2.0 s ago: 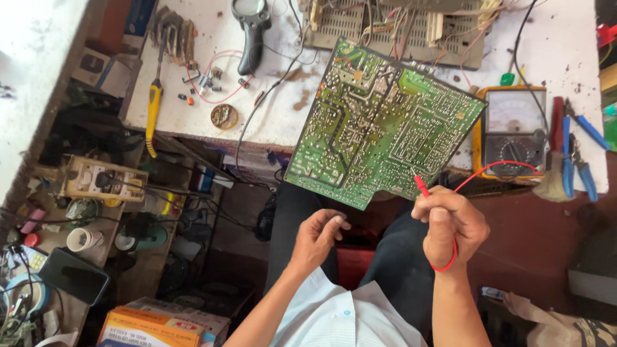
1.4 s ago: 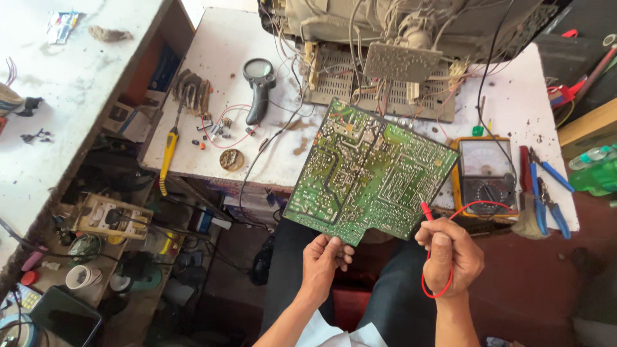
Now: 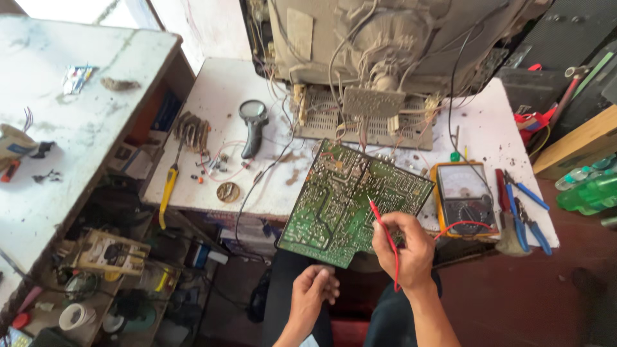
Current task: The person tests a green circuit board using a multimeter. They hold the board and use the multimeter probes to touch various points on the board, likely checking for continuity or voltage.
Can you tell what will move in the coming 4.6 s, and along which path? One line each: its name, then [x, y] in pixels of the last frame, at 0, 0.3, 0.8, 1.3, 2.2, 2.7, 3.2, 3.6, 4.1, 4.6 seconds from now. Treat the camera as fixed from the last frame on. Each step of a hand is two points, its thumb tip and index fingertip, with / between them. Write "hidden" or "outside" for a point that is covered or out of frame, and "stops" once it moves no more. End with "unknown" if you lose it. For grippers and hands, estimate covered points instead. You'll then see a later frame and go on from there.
red multimeter probe: [377, 214] [423, 216] [417, 270] [407, 263] [496, 249] [376, 208] [358, 175] [358, 172] stops
left hand: [325, 271]/[332, 272] [308, 278]/[298, 285] [312, 275]/[294, 290] [299, 271]/[286, 292] [282, 277]/[286, 281] [301, 289]/[294, 297] stops
right hand: [376, 224]/[386, 217] [422, 230]/[433, 224] [413, 258]/[415, 253] [410, 260]/[411, 258] [482, 261]/[484, 256] [376, 218]/[382, 215] [358, 188]/[363, 185] stops

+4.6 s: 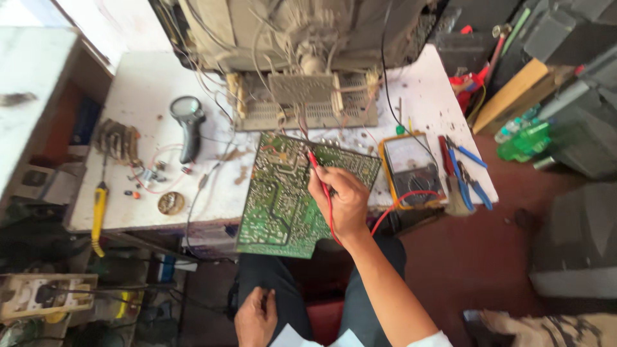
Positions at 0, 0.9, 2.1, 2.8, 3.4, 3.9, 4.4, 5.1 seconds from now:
green circuit board: [304, 195] [304, 195] [296, 180] [303, 184] [299, 183] [296, 182] [303, 177] [302, 178]
red-handled paintbrush: [449, 175] [449, 175] [449, 175] [450, 166] [459, 171] [385, 181] [445, 162] [443, 157]
left hand: [272, 292]/[267, 297] [269, 295]/[263, 298] [293, 251]/[301, 250] [298, 253]/[305, 256] [296, 249]/[305, 253] [293, 248]/[302, 249] [298, 243]/[307, 249] [299, 244]/[309, 248]
right hand: [312, 174]/[318, 170] [315, 176]/[321, 173] [344, 182]/[363, 171] [450, 180]/[459, 176] [448, 181]/[463, 159] [369, 162]/[377, 162] [431, 168]/[457, 149] [447, 157]/[452, 150]

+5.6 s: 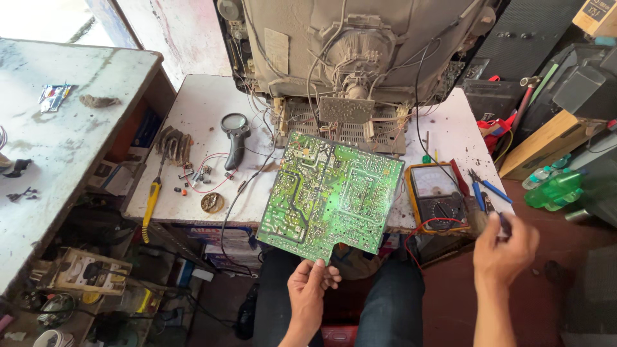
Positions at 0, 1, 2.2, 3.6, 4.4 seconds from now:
right hand: [493, 220]/[503, 219] [430, 253]/[439, 246] [429, 257]/[429, 255] [430, 256]/[435, 236] [405, 263]/[411, 261]

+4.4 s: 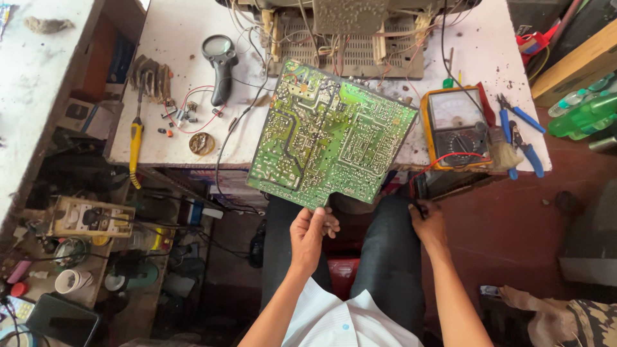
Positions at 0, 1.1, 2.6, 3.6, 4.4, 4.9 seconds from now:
green circuit board: [331, 135] [332, 144] [331, 140] [330, 144] [333, 146] [332, 148]
red multimeter probe: hidden hidden [419, 150] [480, 172] [397, 192] [400, 190]
left hand: [319, 210]/[328, 212] [321, 218]/[331, 221] [309, 218]/[319, 221] [114, 201]/[102, 200] [295, 70]/[295, 64] [292, 69]/[291, 64]
right hand: [412, 206]/[417, 203] [401, 193]/[402, 192] [422, 179]/[426, 167] [471, 188]/[468, 184] [382, 200]/[388, 190] [383, 201]/[389, 192]

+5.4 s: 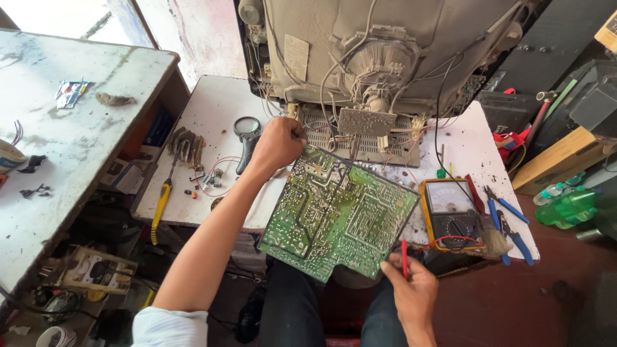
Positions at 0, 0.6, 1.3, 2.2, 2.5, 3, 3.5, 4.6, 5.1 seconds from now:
red multimeter probe: [405, 256] [405, 243] [412, 246] [437, 249] [442, 237] [338, 206] [341, 192] [322, 204] [328, 202]
left hand: [300, 141]/[299, 138] [296, 143]/[293, 141] [270, 164]/[267, 163] [314, 294]/[316, 298] [306, 315]/[298, 317] [305, 315]/[293, 323] [285, 304]/[279, 312] [181, 285]/[172, 286] unknown
right hand: [384, 263]/[390, 253] [391, 252]/[396, 241] [396, 253]/[400, 246] [440, 271]/[440, 255] [461, 282]/[455, 255] [345, 216]/[350, 209] [342, 208]/[347, 197] [325, 211]/[322, 201] [333, 215]/[332, 203]

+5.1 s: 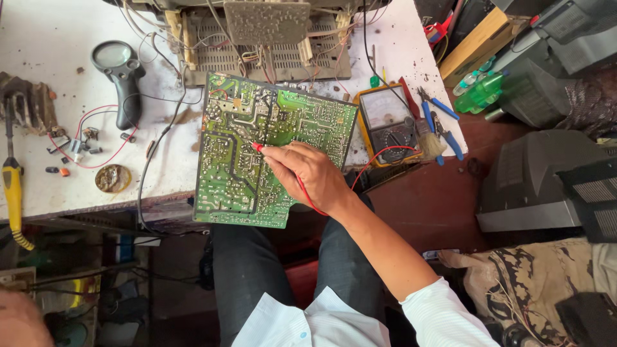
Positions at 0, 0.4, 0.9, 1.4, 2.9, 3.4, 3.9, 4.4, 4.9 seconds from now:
green circuit board: [273, 149] [273, 149] [273, 149] [273, 149] [277, 147] [277, 144] [271, 137] [267, 140] [256, 154]
red multimeter probe: [259, 147] [262, 156] [299, 141] [396, 206] [352, 141] [352, 141] [344, 139] [391, 165] hidden
right hand: [268, 162]/[264, 148] [273, 171]/[269, 157] [302, 166]/[297, 152] [400, 228]/[392, 214] [312, 141]/[346, 131] [314, 140]/[349, 133] [309, 139]/[339, 132] [390, 183]/[385, 178] [422, 94]/[424, 91]

